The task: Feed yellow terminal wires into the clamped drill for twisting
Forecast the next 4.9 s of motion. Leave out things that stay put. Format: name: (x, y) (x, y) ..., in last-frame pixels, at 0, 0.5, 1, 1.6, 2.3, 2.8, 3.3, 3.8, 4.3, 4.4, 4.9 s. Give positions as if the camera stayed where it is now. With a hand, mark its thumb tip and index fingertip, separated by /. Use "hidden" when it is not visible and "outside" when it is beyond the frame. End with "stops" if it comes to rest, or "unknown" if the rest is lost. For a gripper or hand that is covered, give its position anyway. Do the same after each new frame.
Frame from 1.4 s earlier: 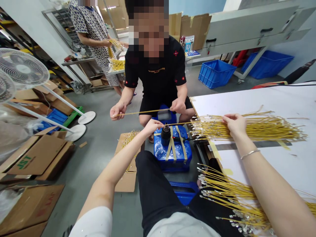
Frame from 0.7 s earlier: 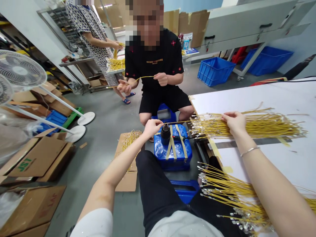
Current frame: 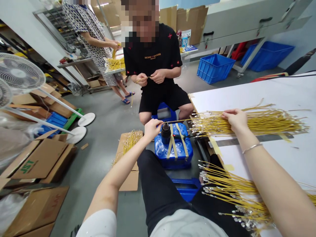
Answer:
yellow terminal wire: (194, 118) (194, 119) (194, 119) (194, 119) (189, 116) (224, 122) (299, 136) (311, 138) hidden hidden hidden
left hand: (162, 123)/(163, 124) (162, 123)/(164, 123) (161, 123)/(164, 123) (162, 123)/(163, 122) (162, 119)/(164, 116) (194, 131)/(189, 130) (243, 139)/(236, 142) (257, 140)/(248, 144) (225, 137)/(230, 124) (226, 138)/(230, 129) (257, 154)/(263, 148)
right hand: (222, 113)/(225, 112) (222, 114)/(225, 112) (221, 115)/(226, 112) (222, 116)/(226, 112) (224, 111)/(229, 108) (274, 110)/(283, 109) outside outside outside outside outside

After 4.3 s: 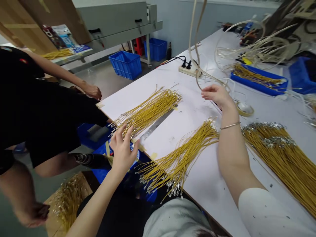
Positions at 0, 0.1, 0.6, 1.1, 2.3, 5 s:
yellow terminal wire: hidden hidden hidden hidden (182, 160) (184, 117)
left hand: (137, 138)/(134, 125) (138, 139)/(137, 129) (161, 137)/(162, 130) (163, 139)/(165, 132) (201, 137)/(205, 135) unknown
right hand: (198, 95)/(201, 93) (205, 109)/(207, 108) (206, 125)/(214, 124) (208, 115)/(211, 116) (212, 131)/(203, 132) (231, 76)/(225, 77)

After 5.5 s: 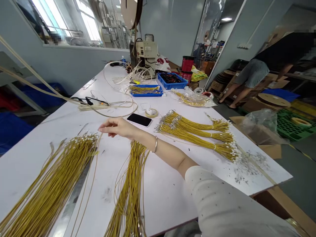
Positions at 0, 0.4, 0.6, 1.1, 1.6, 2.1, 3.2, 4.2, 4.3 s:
yellow terminal wire: (92, 183) (72, 208) (70, 211) (78, 201) (79, 200) (81, 200) (81, 200) (80, 204) (79, 203)
right hand: (99, 132)/(100, 130) (84, 138)/(86, 134) (90, 149)/(92, 144) (96, 154)/(95, 150) (98, 152)/(95, 148) (98, 154)/(96, 150) (99, 153)/(97, 150) (97, 152)/(97, 147) (98, 152)/(97, 147)

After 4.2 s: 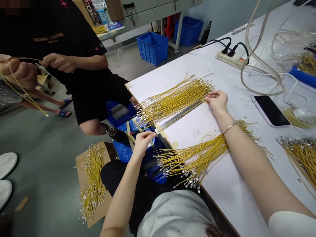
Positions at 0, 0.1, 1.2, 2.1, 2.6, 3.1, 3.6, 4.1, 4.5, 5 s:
yellow terminal wire: (181, 117) (181, 116) (181, 117) (137, 117) (131, 114) (132, 112) stops
left hand: (157, 133)/(156, 135) (157, 133)/(157, 135) (154, 135)/(155, 136) (104, 147)/(107, 146) (98, 140)/(102, 140) (100, 135)/(102, 136) (100, 135)/(103, 135) (102, 134)/(103, 134) (101, 133)/(104, 133) (100, 132)/(104, 132)
right hand: (204, 98)/(209, 94) (204, 99)/(209, 94) (205, 98)/(209, 94) (166, 95)/(167, 89) (157, 95)/(160, 90) stops

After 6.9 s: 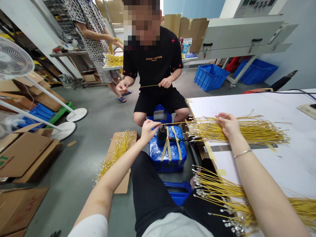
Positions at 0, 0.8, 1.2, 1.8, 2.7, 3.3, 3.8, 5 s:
yellow terminal wire: (189, 121) (194, 122) (236, 135) hidden hidden hidden hidden hidden
yellow terminal wire: hidden hidden hidden hidden (276, 196) hidden hidden (281, 143)
left hand: (160, 124)/(161, 124) (164, 127)/(164, 126) (194, 139)/(192, 141) (207, 144)/(209, 142) (236, 158)/(239, 159) (258, 169)/(265, 170) outside (221, 153)/(218, 156)
right hand: (216, 118)/(221, 115) (223, 115)/(229, 114) (288, 127)/(297, 126) outside outside unknown

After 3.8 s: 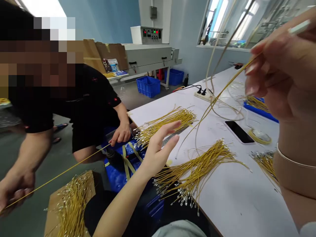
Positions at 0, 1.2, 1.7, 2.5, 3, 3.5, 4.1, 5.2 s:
yellow terminal wire: (212, 105) (179, 127) (172, 137) stops
left hand: (179, 135)/(182, 123) (154, 154)/(156, 157) (151, 157)/(150, 154) (153, 152)/(153, 155) stops
right hand: (241, 49)/(245, 61) (203, 95)/(206, 101) (188, 119)/(187, 119) (192, 121)/(191, 118) (191, 122)/(191, 120) unknown

